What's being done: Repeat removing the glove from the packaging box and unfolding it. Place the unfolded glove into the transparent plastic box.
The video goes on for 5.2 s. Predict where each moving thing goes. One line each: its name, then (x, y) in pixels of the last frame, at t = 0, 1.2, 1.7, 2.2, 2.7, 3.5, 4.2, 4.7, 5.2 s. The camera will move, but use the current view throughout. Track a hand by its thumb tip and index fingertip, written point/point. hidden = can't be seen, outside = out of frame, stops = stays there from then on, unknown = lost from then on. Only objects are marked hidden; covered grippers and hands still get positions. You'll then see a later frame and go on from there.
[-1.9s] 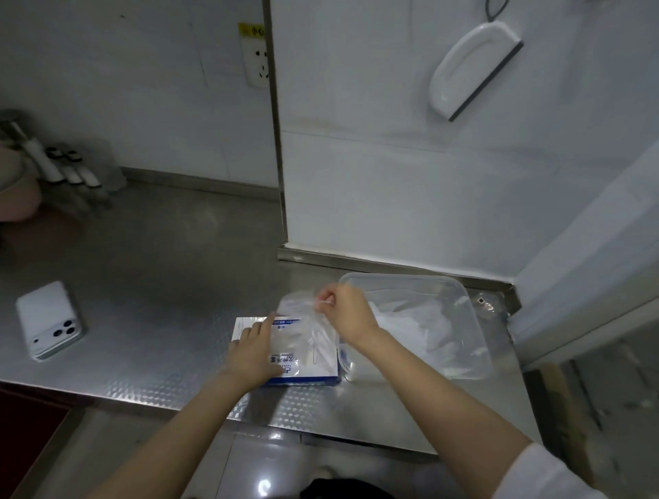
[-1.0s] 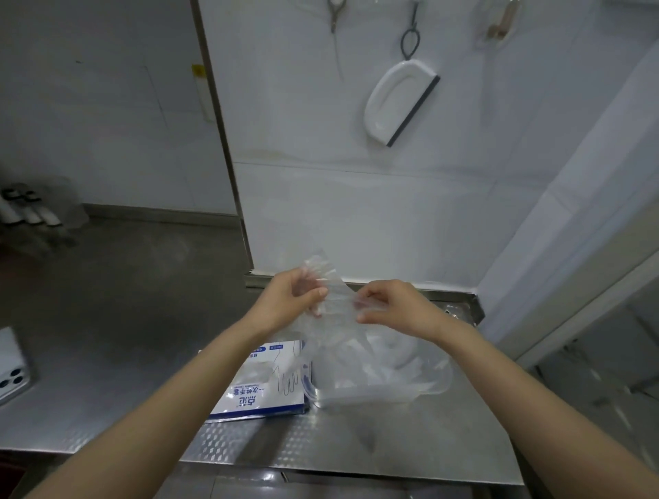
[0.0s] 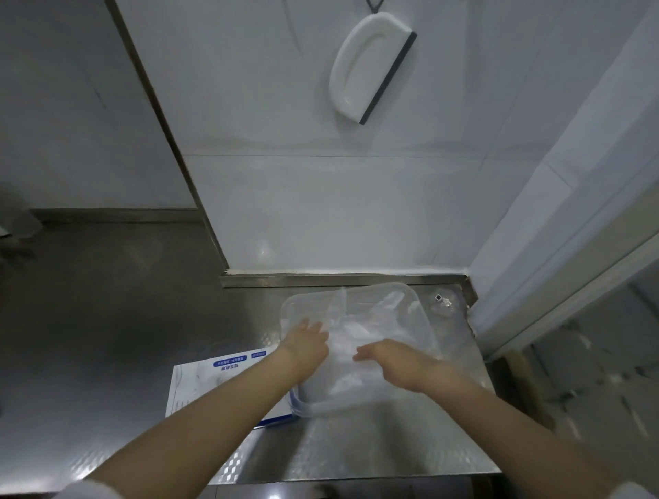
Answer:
clear disposable plastic glove: (350, 345) (342, 355) hidden hidden hidden hidden hidden hidden hidden
clear disposable plastic glove: hidden hidden (226, 382) (225, 382) (228, 381) (287, 336) (301, 337) (342, 331) (350, 338)
left hand: (311, 354)/(320, 343) (292, 317)/(308, 294) (216, 410)/(222, 358) (218, 411)/(220, 359) (219, 410)/(221, 359) (232, 372)/(212, 319) (272, 298)/(278, 297) (309, 312)/(315, 315) (310, 307)/(301, 320)
right hand: (385, 362)/(353, 350) (320, 326)/(309, 301) (233, 390)/(228, 361) (243, 371)/(240, 366) (231, 379)/(241, 359) (290, 280)/(289, 286) (314, 314)/(311, 326) (357, 296)/(355, 296) (378, 303)/(387, 311)

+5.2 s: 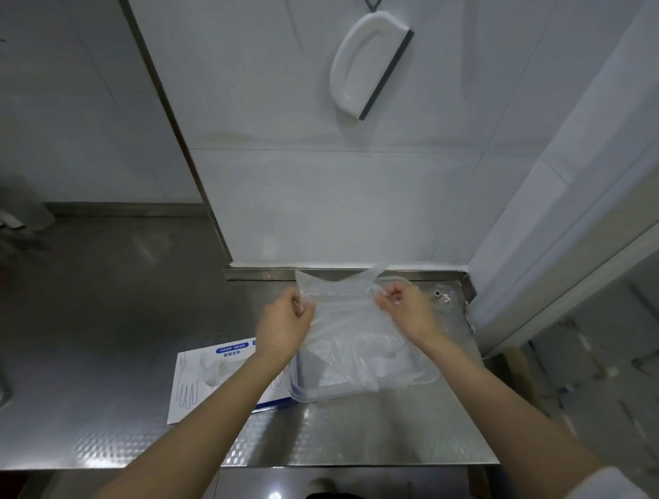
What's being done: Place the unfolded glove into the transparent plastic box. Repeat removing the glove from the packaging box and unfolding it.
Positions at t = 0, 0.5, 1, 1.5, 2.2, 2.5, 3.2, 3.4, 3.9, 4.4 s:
clear disposable plastic glove: (348, 329) (352, 340) (349, 346) (353, 342) hidden hidden hidden hidden hidden hidden
clear disposable plastic glove: hidden hidden hidden hidden (227, 371) (229, 373) (233, 373) (233, 372) (228, 373) (242, 366)
left hand: (310, 298)/(300, 310) (315, 334)/(335, 315) (318, 367)/(334, 336) (326, 355)/(333, 329) (219, 386)/(221, 353) (227, 401)/(222, 355) (228, 401)/(223, 352) stops
right hand: (376, 296)/(385, 303) (372, 318)/(374, 310) (358, 349)/(349, 329) (370, 343)/(364, 321) (245, 382)/(230, 353) (244, 370)/(239, 354) (241, 360)/(240, 345) (237, 374)/(237, 351) (240, 365)/(231, 358) (247, 359)/(253, 339)

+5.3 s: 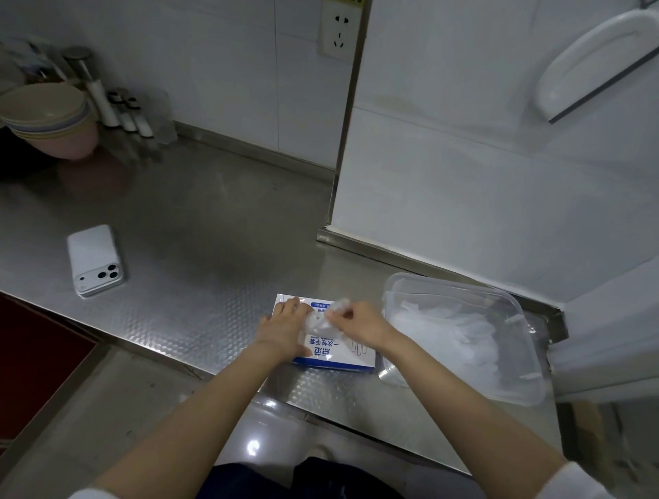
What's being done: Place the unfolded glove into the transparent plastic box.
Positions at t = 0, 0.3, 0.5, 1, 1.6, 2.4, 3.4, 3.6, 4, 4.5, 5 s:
clear disposable plastic glove: (325, 319) (322, 320) (323, 321) (345, 302) (382, 274) (421, 342) (479, 333) (480, 319) (441, 331) (433, 340) (432, 342)
left hand: (311, 349)/(310, 304) (311, 348)/(311, 303) (310, 348)/(310, 302) (311, 350)/(311, 305) (297, 312)/(309, 290) (409, 320)/(411, 302) (438, 270)/(436, 276) (448, 284)/(435, 280) (416, 318)/(419, 308) (399, 319)/(405, 312) (390, 359)/(422, 322)
right hand: (326, 312)/(329, 325) (326, 312)/(326, 323) (331, 304)/(327, 314) (366, 264)/(361, 267) (397, 262)/(403, 273) (450, 330)/(440, 327) (504, 293)/(501, 309) (500, 278)/(508, 289) (450, 301)/(459, 293) (443, 334)/(436, 316) (453, 370)/(444, 319)

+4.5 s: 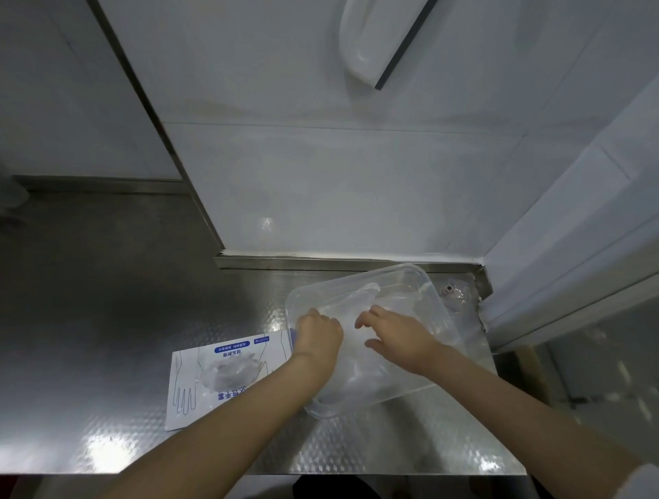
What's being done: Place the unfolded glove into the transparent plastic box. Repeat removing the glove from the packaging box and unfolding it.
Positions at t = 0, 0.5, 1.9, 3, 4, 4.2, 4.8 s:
clear disposable plastic glove: hidden hidden (228, 367) (227, 360) (237, 338) (238, 339) (271, 333)
left hand: (315, 336)/(323, 324) (322, 377)/(348, 324) (223, 401)/(216, 344) (224, 402)/(216, 345) (231, 346)/(227, 360) (228, 341)/(214, 356) (253, 381)/(260, 352)
right hand: (363, 338)/(354, 319) (390, 365)/(372, 312) (246, 343)/(245, 347) (244, 348)/(246, 349) (253, 330)/(262, 349) (257, 319)/(262, 308) (287, 308)/(275, 319)

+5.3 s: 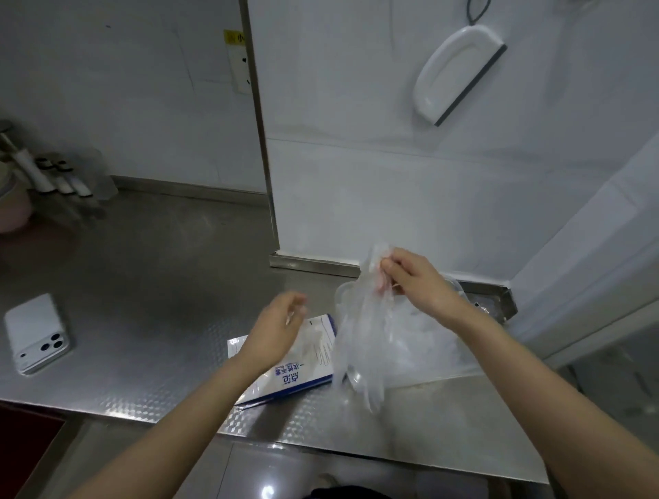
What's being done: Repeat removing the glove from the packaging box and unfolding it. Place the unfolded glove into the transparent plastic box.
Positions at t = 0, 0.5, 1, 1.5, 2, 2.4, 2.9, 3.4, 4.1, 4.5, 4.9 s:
clear disposable plastic glove: (364, 324) (364, 347) (389, 328) (385, 290) (391, 318) (399, 335) (395, 342) (397, 335) hidden hidden hidden
left hand: (304, 305)/(308, 293) (362, 292)/(351, 303) (363, 294)/(352, 305) (352, 270)/(350, 280) (351, 287)/(350, 287) (368, 343)/(379, 321) (366, 359)/(383, 342) (381, 338)/(388, 322) (294, 342)/(285, 345) (283, 339)/(277, 337) (272, 339)/(274, 320)
right hand: (382, 260)/(380, 274) (400, 290)/(386, 286) (424, 267)/(417, 282) (430, 290)/(428, 296) (426, 307)/(430, 302) (416, 320)/(428, 302) (414, 358)/(393, 319) (408, 330)/(403, 313) (307, 339)/(298, 330) (322, 328)/(308, 317) (280, 340)/(281, 322)

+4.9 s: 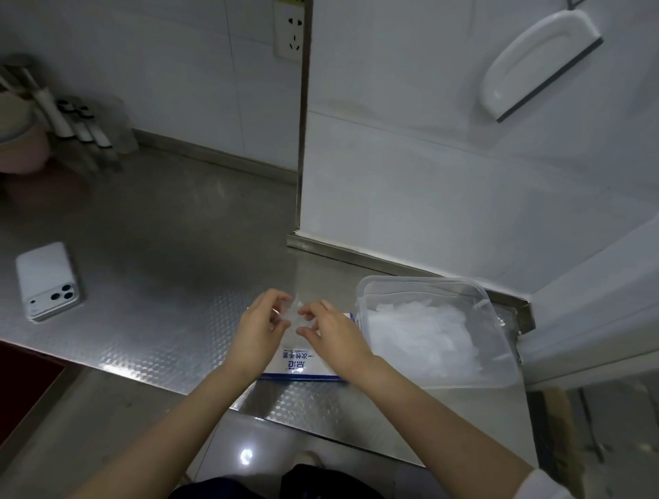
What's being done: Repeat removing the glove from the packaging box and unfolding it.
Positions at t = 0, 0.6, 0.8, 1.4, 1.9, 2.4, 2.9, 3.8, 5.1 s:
clear disposable plastic glove: (293, 319) (309, 318) (311, 317) (323, 317) (385, 324) (393, 316) (427, 317) (427, 341) (434, 324)
left hand: (286, 322)/(291, 304) (298, 340)/(299, 325) (303, 342)/(304, 320) (298, 347)/(298, 321) (354, 306)/(339, 252) (366, 279)/(359, 293) (381, 304)/(374, 312) (399, 312)/(417, 302) (288, 306)/(302, 294)
right hand: (295, 325)/(297, 307) (319, 317)/(321, 327) (328, 327)/(320, 328) (367, 304)/(354, 310) (391, 266)/(392, 278) (435, 249)/(424, 266) (451, 284)/(464, 300) (415, 305)/(420, 291) (354, 302)/(349, 290)

